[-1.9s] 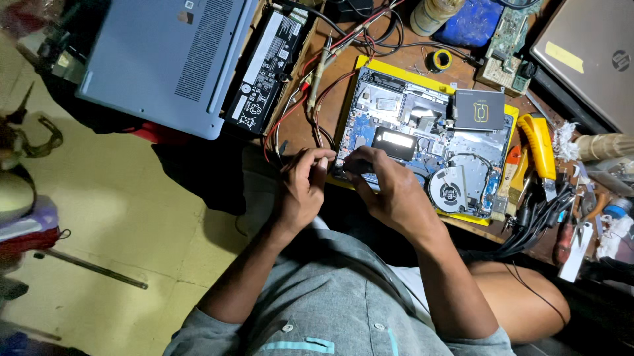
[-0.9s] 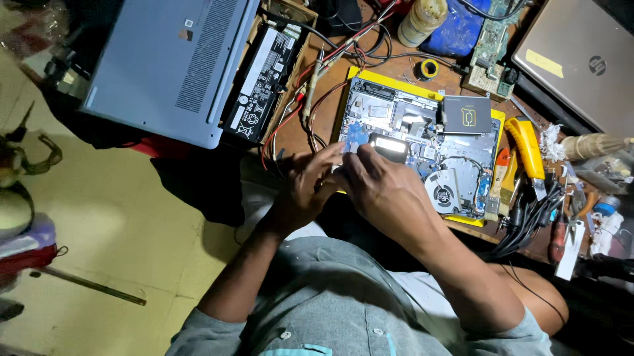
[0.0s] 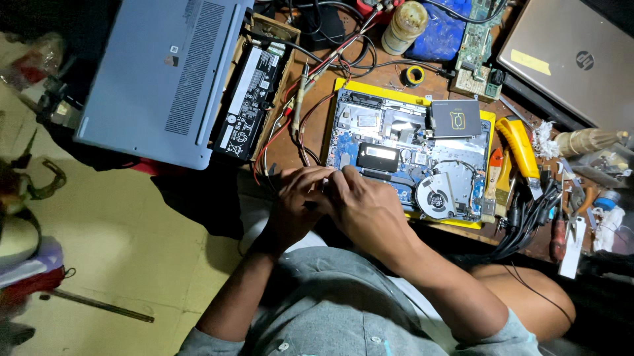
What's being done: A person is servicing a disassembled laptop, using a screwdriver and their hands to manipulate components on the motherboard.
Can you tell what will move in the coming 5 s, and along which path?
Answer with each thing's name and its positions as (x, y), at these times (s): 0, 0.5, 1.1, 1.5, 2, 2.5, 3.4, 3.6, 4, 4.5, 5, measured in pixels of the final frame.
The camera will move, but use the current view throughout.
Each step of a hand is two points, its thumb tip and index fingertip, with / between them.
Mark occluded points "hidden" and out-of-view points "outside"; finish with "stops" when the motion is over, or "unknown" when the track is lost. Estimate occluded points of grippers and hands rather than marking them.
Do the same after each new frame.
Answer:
dark-handled screwdriver: hidden hidden hidden hidden (334, 188) (399, 129) (396, 130) (395, 131) (393, 133) (390, 134) (387, 130)
left hand: (337, 197)/(332, 181) (325, 190)/(334, 173) (329, 189)/(331, 184) (326, 183)/(331, 188) (304, 180)/(334, 165) (342, 121)/(350, 109) (355, 124)/(355, 116) (358, 125)/(354, 122) (358, 125)/(352, 126) (355, 126)/(351, 126) (351, 128)/(352, 123)
right hand: (328, 202)/(338, 186) (327, 203)/(334, 181) (328, 193)/(337, 185) (320, 197)/(332, 186) (322, 196)/(339, 190) (383, 128)/(387, 124) (392, 128)/(392, 127) (391, 128)/(392, 127) (383, 128)/(386, 129) (386, 130)/(390, 130) (380, 128)/(387, 128)

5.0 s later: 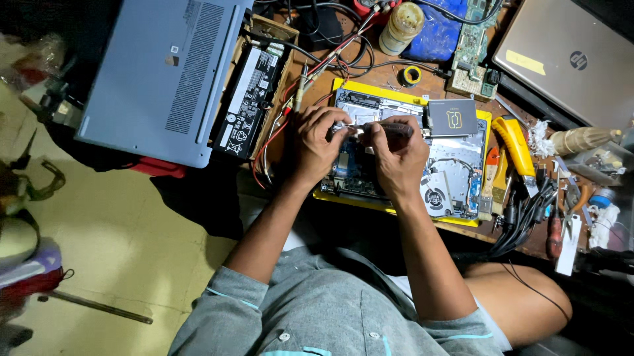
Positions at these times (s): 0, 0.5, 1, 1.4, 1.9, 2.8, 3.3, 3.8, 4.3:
dark-handled screwdriver: (384, 129) (361, 146) (356, 140) (350, 136) (340, 116) hidden hidden hidden hidden
left hand: (348, 127)/(349, 121) (315, 137)/(328, 127) (313, 140)/(327, 130) (321, 144)/(333, 131) (332, 137)/(337, 124) (337, 141)/(336, 144) (335, 140)/(338, 151) (338, 129)/(338, 137) (332, 136)/(330, 145)
right hand: (377, 126)/(384, 126) (347, 151)/(357, 143) (342, 144)/(353, 136) (341, 148)/(345, 134) (334, 134)/(332, 129) (332, 110)/(348, 131) (340, 131)/(353, 140) (346, 123)/(358, 139) (346, 129)/(356, 136)

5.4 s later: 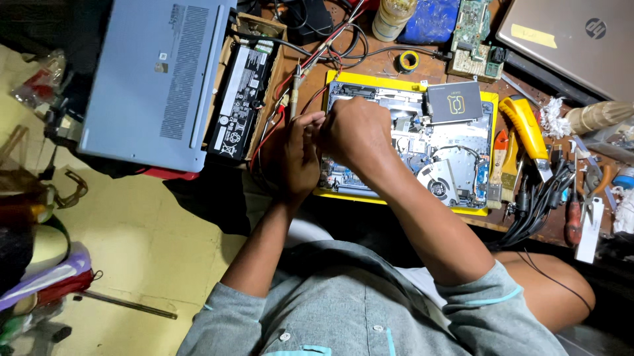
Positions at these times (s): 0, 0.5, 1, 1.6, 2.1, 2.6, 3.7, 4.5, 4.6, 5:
dark-handled screwdriver: hidden (412, 119) (339, 105) (365, 79) (369, 111) (371, 113) (370, 126) (367, 127) (367, 126) (369, 120)
left hand: (308, 129)/(320, 113) (318, 120)/(323, 110) (315, 121)/(324, 112) (313, 121)/(323, 110) (311, 122)/(321, 111) (314, 122)/(321, 110) (325, 124)/(324, 127) stops
right hand: (321, 127)/(339, 130) (388, 117)/(404, 132) (351, 115)/(340, 99) (359, 86)/(368, 87) (355, 113)/(358, 105) (356, 114)/(361, 107) (361, 126)/(359, 119) (353, 130)/(356, 122) (352, 130)/(355, 122) (356, 122)/(357, 116)

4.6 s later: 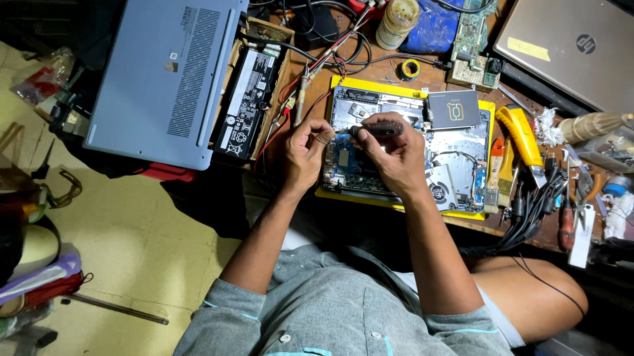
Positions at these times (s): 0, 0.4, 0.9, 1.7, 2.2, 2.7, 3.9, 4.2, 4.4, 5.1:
dark-handled screwdriver: (374, 130) (376, 124) (376, 124) (371, 125) (354, 137) (336, 135) (342, 122) hidden hidden hidden
left hand: (335, 128)/(334, 133) (335, 127)/(333, 131) (329, 125)/(333, 129) (323, 127)/(335, 126) (319, 128)/(329, 118) (330, 140)/(335, 123) (343, 143)/(340, 139) (330, 143)/(334, 147) (334, 140)/(336, 142) (337, 149)/(322, 128)
right hand: (360, 133)/(363, 126) (364, 125)/(364, 120) (367, 124)/(366, 120) (358, 131)/(360, 122) (340, 151)/(344, 137) (332, 153)/(330, 134) (342, 138)/(354, 141) (346, 146)/(338, 132) (334, 148)/(342, 136) (330, 155)/(328, 116)

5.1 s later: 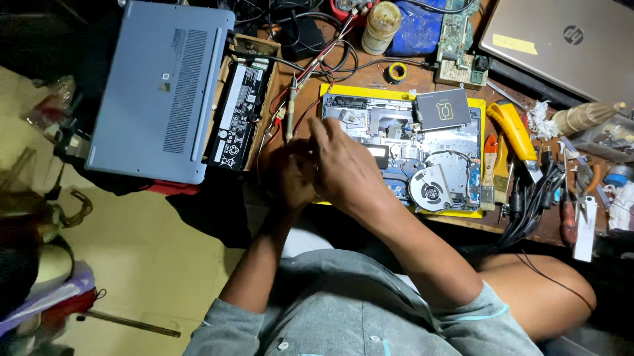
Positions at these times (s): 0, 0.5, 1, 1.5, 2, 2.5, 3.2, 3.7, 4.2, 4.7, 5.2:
dark-handled screwdriver: hidden hidden (323, 154) hidden hidden hidden (393, 120) (363, 115) (372, 116) (378, 131) (421, 126)
small metal bracket with dark patch: (350, 117) (350, 117) (350, 117) (350, 117) (350, 117) (350, 117) (350, 117) (350, 117) (350, 118) (355, 119) (396, 107)
small silver metal plate: hidden hidden hidden hidden hidden hidden hidden hidden (332, 121) (341, 130) (309, 121)
left hand: (326, 156)/(310, 136) (312, 153)/(323, 154) (309, 164)/(321, 144) (312, 153)/(320, 162) (296, 147)/(310, 147) (300, 148)/(311, 146) (315, 154)/(316, 135) (307, 149)/(315, 137) (313, 144)/(317, 131) (343, 135)/(335, 117) (306, 121)/(306, 116)
right hand: (315, 162)/(311, 125) (330, 163)/(329, 146) (330, 164)/(329, 147) (323, 154)/(317, 148) (330, 147)/(327, 152) (324, 153)/(333, 147) (372, 125)/(375, 120) (360, 126)/(361, 113) (354, 128)/(360, 116) (352, 129)/(359, 134) (395, 117)/(397, 116)

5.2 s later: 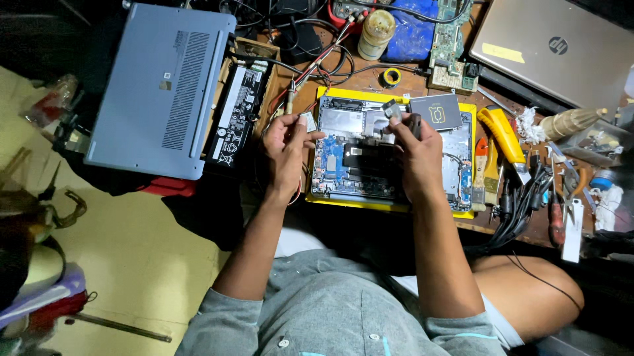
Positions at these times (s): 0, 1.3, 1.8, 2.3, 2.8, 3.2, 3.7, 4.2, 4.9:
dark-handled screwdriver: (415, 128) (338, 149) (348, 140) (385, 125) (387, 125) (386, 126) (378, 128) (359, 134) (356, 150)
small metal bracket with dark patch: (391, 109) hidden hidden (356, 135) (357, 135) (356, 135) (350, 137) (333, 124) (335, 143)
small silver metal plate: (308, 122) (312, 130) (309, 131) (340, 147) (345, 150) (346, 149) (342, 152) (330, 143) (331, 163)
left hand: (304, 121)/(305, 116) (310, 130)/(311, 125) (306, 131)/(308, 124) (341, 146)/(342, 141) (346, 149)/(347, 142) (348, 150)/(347, 142) (345, 147)/(344, 141) (330, 138)/(327, 136) (333, 150)/(326, 156)
right hand: (390, 118)/(392, 118) (330, 164)/(328, 143) (338, 151)/(339, 136) (358, 119)/(363, 125) (360, 116)/(366, 123) (357, 117)/(365, 125) (350, 122)/(358, 126) (334, 139)/(339, 135) (340, 163)/(340, 156)

